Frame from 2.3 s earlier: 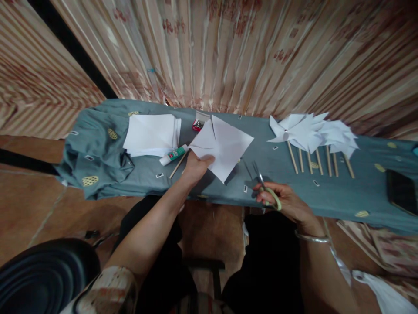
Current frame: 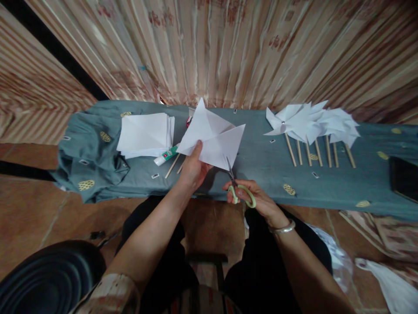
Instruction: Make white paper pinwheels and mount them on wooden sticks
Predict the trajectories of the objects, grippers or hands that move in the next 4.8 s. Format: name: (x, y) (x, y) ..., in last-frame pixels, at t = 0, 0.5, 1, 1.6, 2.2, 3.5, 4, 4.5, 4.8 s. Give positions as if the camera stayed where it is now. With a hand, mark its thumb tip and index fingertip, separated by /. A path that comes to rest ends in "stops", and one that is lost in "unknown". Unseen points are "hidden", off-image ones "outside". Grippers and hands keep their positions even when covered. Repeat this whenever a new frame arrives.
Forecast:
white square paper sheet with diagonal cuts: (210, 139) (211, 140) (212, 140) (211, 139) (212, 138) (218, 144) stops
left hand: (202, 139)/(206, 136) (203, 140)/(206, 138) (203, 141)/(208, 138) (201, 142)/(205, 136) (201, 142)/(204, 135) (207, 146)/(212, 140) (209, 147)/(212, 141) (211, 149)/(216, 147) (212, 148)/(216, 147)
right hand: (234, 190)/(224, 191) (232, 192)/(225, 193) (231, 191)/(225, 193) (229, 194)/(226, 192) (227, 195)/(226, 192) stops

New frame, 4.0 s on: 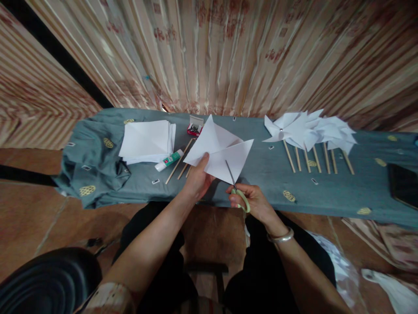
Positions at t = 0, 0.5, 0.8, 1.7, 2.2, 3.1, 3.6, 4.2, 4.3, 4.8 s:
white square paper sheet with diagonal cuts: (218, 151) (220, 153) (220, 153) (222, 155) (222, 155) (219, 155) (216, 158) (220, 161) stops
green-handled scissors: (236, 189) (237, 188) (237, 189) (239, 189) (238, 189) (236, 191) (267, 175) (267, 166) stops
left hand: (210, 153)/(212, 148) (211, 155)/(216, 153) (212, 154)/(217, 153) (214, 157)/(217, 154) (215, 157)/(217, 154) (212, 156)/(216, 153) (210, 158)/(212, 155) (223, 168)/(226, 168) (229, 174)/(232, 181) (170, 166)/(167, 155)
right hand: (226, 199)/(228, 197) (227, 198)/(228, 196) (226, 198)/(227, 197) (227, 197)/(229, 198) (227, 197)/(230, 197) (228, 200)/(227, 198) (262, 179)/(270, 173) (250, 169)/(246, 163) (242, 171)/(238, 166) (227, 161)/(224, 156)

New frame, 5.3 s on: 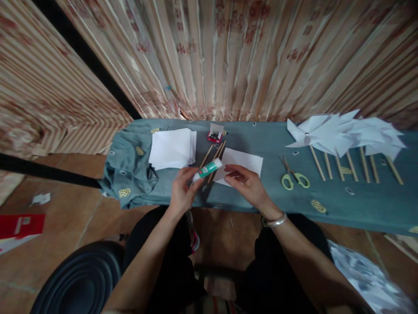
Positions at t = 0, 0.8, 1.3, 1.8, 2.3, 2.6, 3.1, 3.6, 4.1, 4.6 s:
green and white glue tube: (208, 169) (268, 171) (263, 161) (257, 164) (252, 167) stops
translucent white glue cap: (197, 177) (245, 175) (222, 164) hidden hidden hidden hidden hidden hidden hidden
left hand: (203, 178)/(202, 170) (249, 181)/(246, 172) (226, 167)/(224, 161) (229, 179)/(241, 175) (232, 181)/(241, 177) (232, 181)/(241, 177) (232, 182)/(242, 176) (237, 181)/(244, 176) stops
right hand: (225, 179)/(224, 170) (262, 165)/(258, 168) (264, 154)/(258, 158) (249, 165)/(252, 160) (243, 169)/(245, 162) (243, 169)/(245, 162) (245, 169)/(247, 162) (245, 168)/(247, 163) stops

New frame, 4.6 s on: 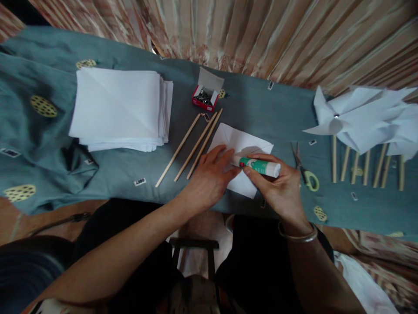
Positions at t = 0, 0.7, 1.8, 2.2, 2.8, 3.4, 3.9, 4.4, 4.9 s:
green and white glue tube: (259, 166) (261, 163) (258, 163) (263, 163) (276, 167) (269, 184) (264, 182) (257, 182) (200, 152)
translucent white glue cap: hidden hidden hidden hidden (223, 168) (232, 183) (239, 188) (236, 188) hidden
left hand: (229, 177)/(239, 169) (227, 177)/(240, 169) (228, 177)/(240, 169) (228, 178)/(240, 170) (234, 171)/(234, 151) (231, 193)/(244, 175) (229, 197)/(249, 181) (234, 197)/(249, 182) (197, 169)/(198, 153)
right hand: (244, 168)/(248, 158) (247, 165)/(251, 155) (244, 166)/(248, 157) (248, 166)/(252, 157) (285, 164)/(270, 167) (278, 191)/(271, 184) (270, 191)/(263, 186) (262, 194)/(255, 185) (255, 195)/(250, 180)

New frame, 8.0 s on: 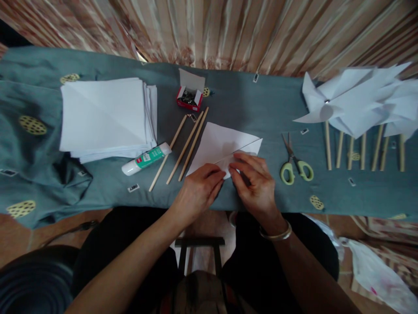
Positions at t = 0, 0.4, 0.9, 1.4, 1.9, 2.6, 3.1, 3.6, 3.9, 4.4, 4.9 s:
white square paper sheet with diagonal cuts: (224, 153) (224, 152) (224, 152) (224, 152) (224, 152) (222, 150) (224, 155) (225, 156) (230, 154) (240, 162) (245, 164)
left hand: (223, 180)/(226, 176) (222, 179)/(226, 176) (221, 179)/(227, 176) (221, 179)/(227, 176) (221, 179)/(225, 176) (220, 181)/(225, 178) (222, 182)/(225, 176) (217, 178)/(225, 169) (223, 178)/(232, 168) (233, 193)/(239, 186) (238, 194)/(240, 185)
right hand: (233, 170)/(228, 167) (232, 170)/(227, 167) (233, 172)/(224, 163) (233, 171)/(223, 163) (231, 170)/(221, 159) (229, 168)/(217, 160) (253, 150)/(242, 132) (253, 145)/(252, 133) (265, 153)/(263, 144) (272, 178)/(270, 172) (277, 192)/(268, 185)

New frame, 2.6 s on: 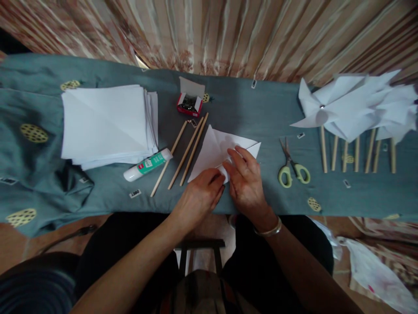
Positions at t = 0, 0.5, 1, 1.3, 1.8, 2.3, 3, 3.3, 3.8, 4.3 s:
white square paper sheet with diagonal cuts: (223, 154) (224, 159) (226, 160) (230, 159) (240, 166) (244, 168) (242, 162) (241, 159) stops
left hand: (221, 185)/(225, 182) (223, 186)/(226, 180) (218, 183)/(225, 174) (224, 183)/(233, 173) (234, 197)/(240, 190) (239, 198)/(240, 189) (238, 192)/(239, 184) (239, 196)/(243, 190) (237, 193)/(240, 187) (235, 192)/(239, 187)
right hand: (229, 172)/(218, 165) (252, 154)/(242, 137) (253, 150)/(251, 138) (264, 157)/(262, 148) (271, 182)/(269, 176) (277, 196)/(267, 189) (250, 182)/(245, 179) (248, 178)/(245, 173) (249, 180)/(239, 173) (251, 181)/(239, 171)

